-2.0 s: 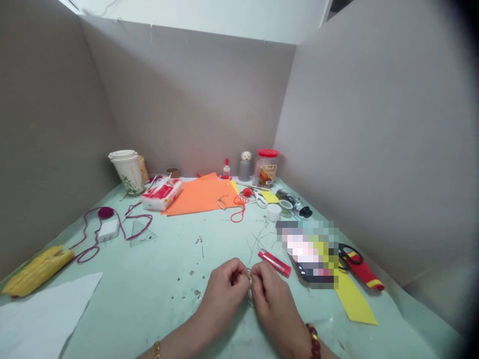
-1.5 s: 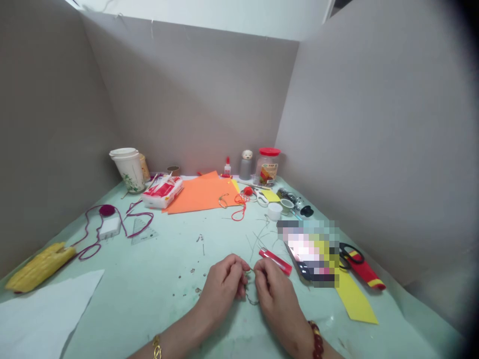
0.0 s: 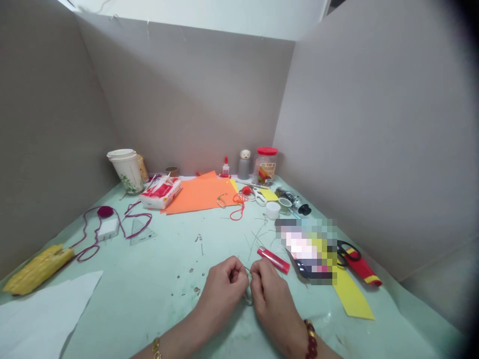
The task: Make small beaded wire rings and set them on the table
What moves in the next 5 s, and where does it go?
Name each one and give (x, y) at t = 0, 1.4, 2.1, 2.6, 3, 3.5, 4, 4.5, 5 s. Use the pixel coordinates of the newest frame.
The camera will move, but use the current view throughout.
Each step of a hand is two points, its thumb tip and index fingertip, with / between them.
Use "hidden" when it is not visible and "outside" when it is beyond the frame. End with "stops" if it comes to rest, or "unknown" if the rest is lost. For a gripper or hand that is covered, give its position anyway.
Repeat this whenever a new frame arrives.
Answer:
left hand: (242, 275)/(242, 282) (245, 270)/(245, 278) (245, 268)/(242, 276) (243, 264)/(245, 272) (244, 269)/(243, 274) (247, 268)/(246, 275) (252, 271)/(248, 274) (245, 275)/(244, 275) (246, 272)/(243, 274)

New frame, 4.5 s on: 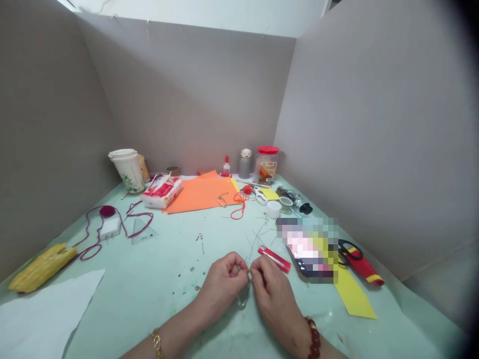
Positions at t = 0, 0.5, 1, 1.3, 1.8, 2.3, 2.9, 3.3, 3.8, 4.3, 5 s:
green beaded cord loop: (245, 292) (245, 290) (243, 297) (243, 294) (244, 289) (244, 290) (245, 286) (243, 290) (243, 289) (245, 289) (249, 280)

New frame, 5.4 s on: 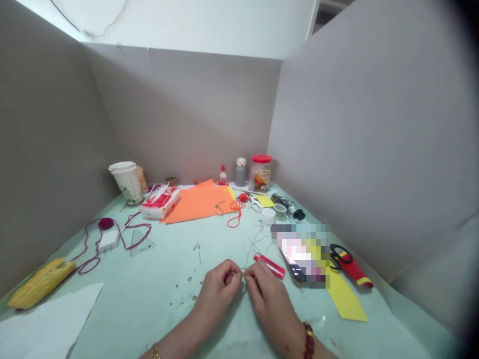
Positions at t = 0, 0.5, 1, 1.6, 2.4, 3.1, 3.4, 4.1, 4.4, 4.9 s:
green beaded cord loop: (243, 277) (235, 278) (225, 293) (223, 303) (221, 292) (224, 299) (224, 300) (225, 302) (225, 303) (224, 298)
red lighter: (269, 265) (264, 258) (250, 316) (250, 315) (249, 312) (249, 311) (250, 313) (248, 313) (248, 313) (253, 307)
left hand: (238, 275)/(239, 282) (235, 270)/(237, 270) (221, 287)/(223, 293) (224, 293)/(226, 301) (226, 293)/(229, 294) (226, 293)/(225, 299) stops
right hand: (252, 274)/(248, 282) (270, 261)/(263, 265) (242, 288)/(238, 295) (247, 280)/(247, 316) (247, 283)/(247, 318) (246, 284)/(247, 318) (245, 282)/(246, 317) (245, 282)/(245, 319) (245, 283)/(245, 318) (250, 278)/(247, 310)

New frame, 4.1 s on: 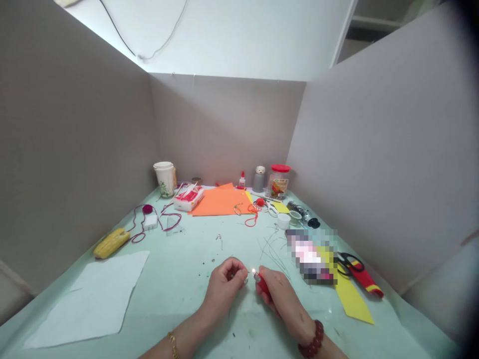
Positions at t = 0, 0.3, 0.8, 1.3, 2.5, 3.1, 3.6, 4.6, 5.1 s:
green beaded cord loop: (244, 276) (244, 277) (243, 274) (241, 266) (247, 270) (244, 268) stops
red lighter: (263, 285) (263, 286) (267, 282) (271, 261) stops
left hand: (246, 269)/(244, 275) (246, 271)/(245, 276) (245, 271)/(245, 276) (243, 270)/(244, 276) (251, 284)/(254, 295) (244, 282)/(246, 295) (244, 284)/(244, 297) (242, 282)/(243, 295) (242, 281)/(244, 293)
right hand: (260, 266)/(259, 293) (260, 266)/(259, 292) (265, 263)/(261, 287) (275, 263)/(268, 266) (278, 263)/(272, 263) stops

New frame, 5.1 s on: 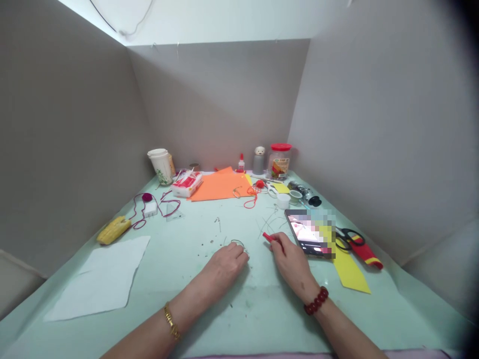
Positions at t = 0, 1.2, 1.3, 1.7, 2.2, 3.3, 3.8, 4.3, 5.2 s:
green beaded cord loop: (240, 247) (240, 247) (239, 247) (238, 259) (239, 261) (243, 261) (241, 263) (240, 263) (242, 273)
red lighter: (269, 238) (288, 227) (284, 228) (261, 227) (264, 233) stops
left hand: (239, 259)/(242, 270) (236, 259)/(240, 269) (237, 258)/(240, 268) (240, 246)/(236, 251) (239, 251)/(237, 257) (240, 260)/(238, 265) (239, 262)/(239, 268) (245, 264)/(241, 270) (244, 265)/(240, 271)
right hand: (275, 240)/(270, 243) (291, 230)/(286, 229) (285, 232)/(283, 232) (266, 228)/(262, 229) (243, 258)/(242, 262) (246, 259)/(249, 271) (247, 259)/(249, 272) (246, 263)/(253, 276) (243, 260)/(246, 272)

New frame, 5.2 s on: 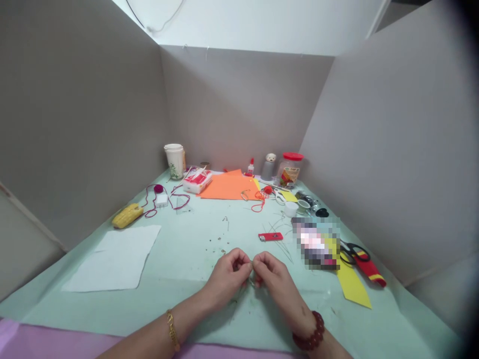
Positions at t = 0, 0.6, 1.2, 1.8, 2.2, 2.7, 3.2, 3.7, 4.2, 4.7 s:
left hand: (253, 264)/(249, 269) (247, 259)/(252, 261) (246, 263)/(252, 268) (243, 259)/(247, 266) (246, 262)/(249, 268) (244, 260)/(248, 268) (250, 261)/(256, 261) (245, 261)/(250, 269) (245, 257)/(249, 261) (246, 261)/(247, 268)

